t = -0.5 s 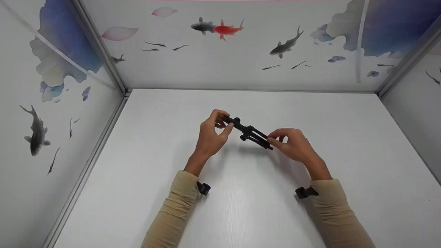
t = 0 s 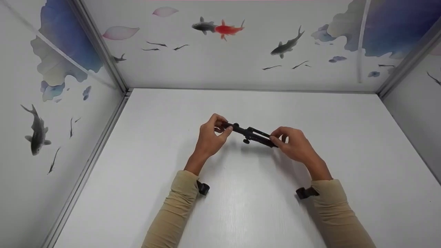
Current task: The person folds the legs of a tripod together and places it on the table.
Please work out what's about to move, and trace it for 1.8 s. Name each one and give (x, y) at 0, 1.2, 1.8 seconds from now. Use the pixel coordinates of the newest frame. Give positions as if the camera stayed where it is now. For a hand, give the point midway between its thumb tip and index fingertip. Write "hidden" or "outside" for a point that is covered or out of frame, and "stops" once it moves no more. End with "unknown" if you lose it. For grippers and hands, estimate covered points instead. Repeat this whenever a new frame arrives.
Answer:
small black tripod: (249, 134) (251, 143) hidden
left hand: (233, 126) (233, 140) unknown

